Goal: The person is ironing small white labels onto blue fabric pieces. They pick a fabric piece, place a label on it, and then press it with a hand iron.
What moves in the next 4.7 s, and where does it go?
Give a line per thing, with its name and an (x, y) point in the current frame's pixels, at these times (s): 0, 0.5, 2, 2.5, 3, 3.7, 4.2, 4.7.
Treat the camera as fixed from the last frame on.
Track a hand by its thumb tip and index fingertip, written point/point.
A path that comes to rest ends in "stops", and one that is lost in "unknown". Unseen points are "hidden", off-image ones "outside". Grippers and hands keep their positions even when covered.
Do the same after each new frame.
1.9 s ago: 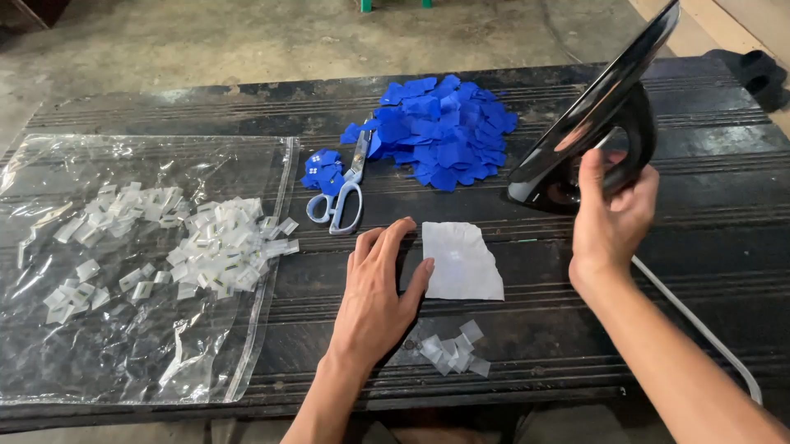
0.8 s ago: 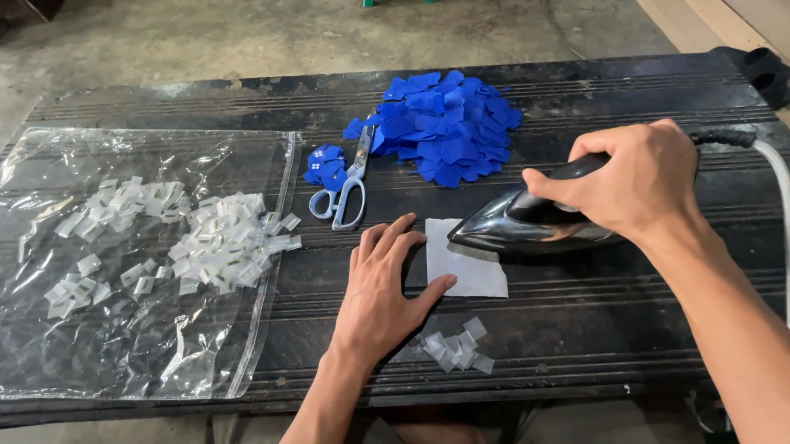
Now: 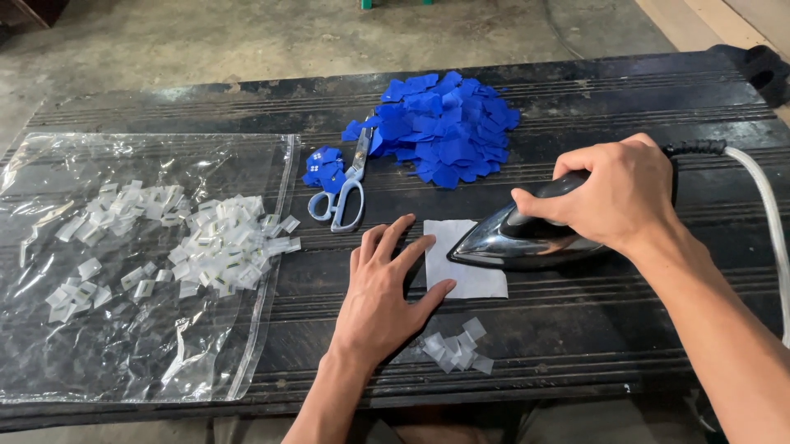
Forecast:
black clothes iron: (541, 234) (546, 227) (545, 229) (553, 163) (583, 125) (598, 125) stops
left hand: (452, 283)/(433, 240) (453, 285)/(432, 241) (452, 286)/(432, 241) (452, 284)/(433, 241) (451, 284)/(432, 241) (450, 284)/(432, 242) (453, 282)/(430, 247) (474, 312)/(449, 268)
right hand: (511, 198)/(568, 201) (521, 192)/(575, 192) (523, 195)/(577, 196) (586, 99)/(594, 135) (655, 86)/(631, 136) (678, 124)/(631, 130) (537, 203)/(551, 206) (486, 237)/(475, 237)

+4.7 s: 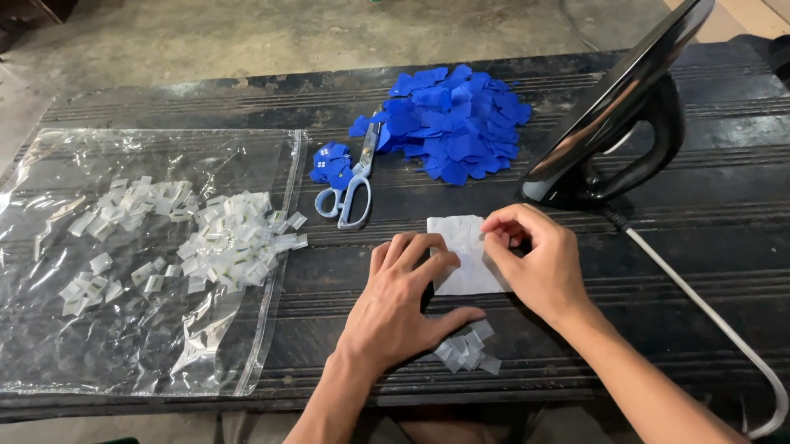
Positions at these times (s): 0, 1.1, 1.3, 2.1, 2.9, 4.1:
white pressing sheet: (467, 255) (447, 225) (439, 219) (411, 218) (396, 207) (393, 209)
left hand: (483, 314)/(458, 269) (423, 245)/(423, 241) (417, 242)/(419, 238) (411, 248)/(398, 210) (412, 247)/(392, 224) (444, 269)/(445, 241)
right hand: (497, 237)/(485, 237) (468, 265)/(460, 270) (467, 265)/(462, 273) (469, 256)/(462, 271) (468, 257)/(462, 270) (456, 254)/(451, 242)

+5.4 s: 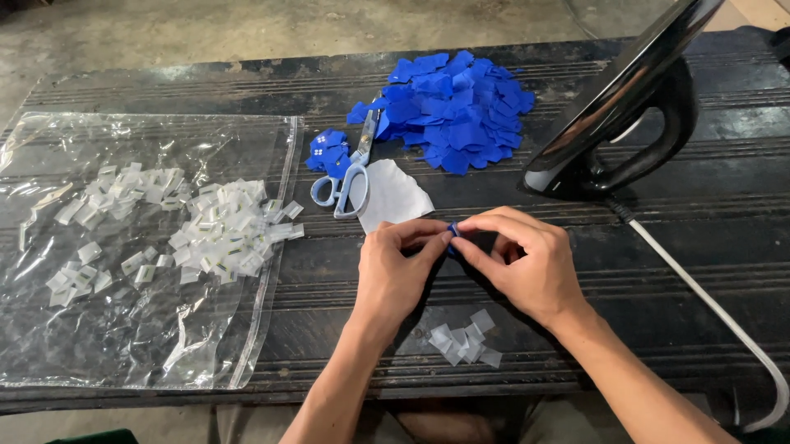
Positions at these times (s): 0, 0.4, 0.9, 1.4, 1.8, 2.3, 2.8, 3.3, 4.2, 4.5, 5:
blue fabric piece: (453, 234) (455, 239) (457, 241) (459, 240) (454, 238) (454, 240) (454, 237) (357, 174) (329, 145) (329, 145) hidden
small translucent label film: (453, 228) (455, 228) (458, 228) (460, 227) (473, 256) (478, 321) (480, 320) (480, 320) (480, 320) (480, 320) hidden
left hand: (450, 238)/(447, 227) (450, 238)/(448, 226) (446, 238)/(448, 226) (446, 236)/(448, 224) (439, 236)/(442, 224) (438, 240)/(443, 230) (439, 236)/(442, 227) (344, 182)/(343, 175) (342, 167)/(340, 163) (408, 216)/(414, 214) (407, 212)/(414, 211)
right hand: (458, 239)/(460, 230) (458, 237)/(461, 233) (465, 231)/(466, 232) (467, 229)/(469, 228) (479, 251)/(482, 250) (476, 331)/(483, 321) (473, 255)/(483, 276) (488, 241)/(492, 276) (485, 242)/(492, 277) (461, 239)/(466, 246) (436, 219)/(447, 179)

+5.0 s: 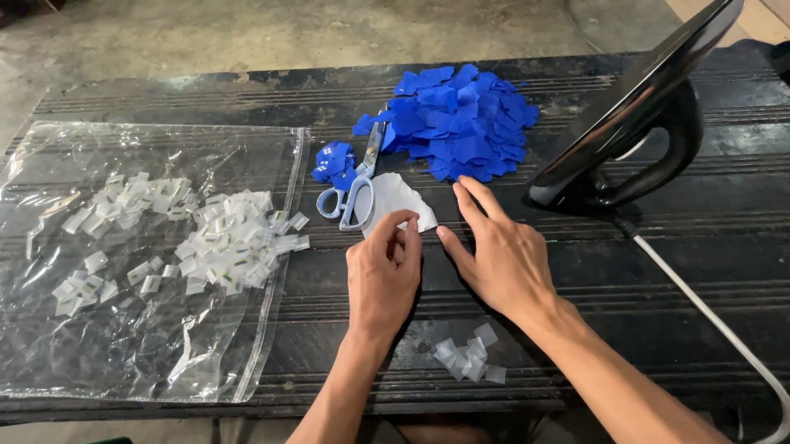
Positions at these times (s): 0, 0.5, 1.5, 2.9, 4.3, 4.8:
small white label: hidden hidden hidden hidden (453, 259) (468, 254)
left hand: (412, 225)/(419, 223) (403, 230)/(418, 223) (399, 231)/(413, 223) (287, 247)/(279, 240) (452, 271)/(450, 269) (462, 269)/(470, 260)
right hand: (441, 232)/(452, 192) (493, 250)/(476, 246) (482, 273)/(475, 259) (495, 259)/(480, 251) (479, 262)/(473, 260) (481, 260)/(473, 239)

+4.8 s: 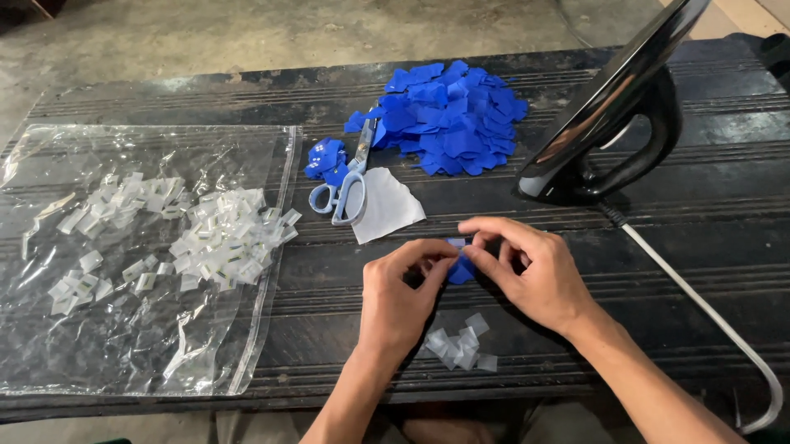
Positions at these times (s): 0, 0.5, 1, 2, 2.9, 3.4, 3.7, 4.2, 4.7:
left hand: (450, 258)/(457, 249) (446, 250)/(446, 235) (446, 249)/(443, 240) (452, 263)/(444, 243) (453, 276)/(448, 246) stops
right hand: (468, 250)/(460, 230) (466, 256)/(466, 259) (466, 258)/(467, 234) (469, 259)/(465, 244) (462, 264)/(455, 246) (461, 266)/(455, 245) (462, 268)/(456, 246) (466, 268)/(460, 238) (466, 269)/(463, 233)

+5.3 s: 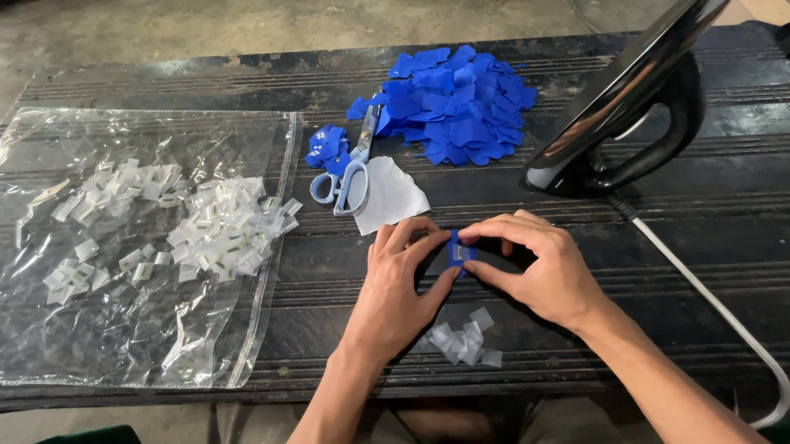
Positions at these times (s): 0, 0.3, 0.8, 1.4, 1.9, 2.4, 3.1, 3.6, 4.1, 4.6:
white pressing sheet: (389, 195) (389, 195) (389, 195) (389, 195) (393, 189) (445, 206) (472, 260) (460, 262) stops
left hand: (458, 269)/(451, 237) (457, 270)/(452, 237) (457, 269)/(452, 236) (445, 251)/(445, 225) (423, 242)/(416, 219) (461, 268)/(468, 228) (438, 266)/(448, 255) (431, 263)/(428, 229) (441, 271)/(431, 245) (443, 267)/(431, 231)
right hand: (466, 265)/(460, 234) (466, 263)/(461, 235) (468, 263)/(462, 234) (479, 243)/(473, 221) (487, 237)/(478, 222) (503, 216)/(484, 204) (497, 229)/(495, 250) (495, 226)/(501, 255) (498, 231)/(499, 260) (541, 211)/(536, 231)

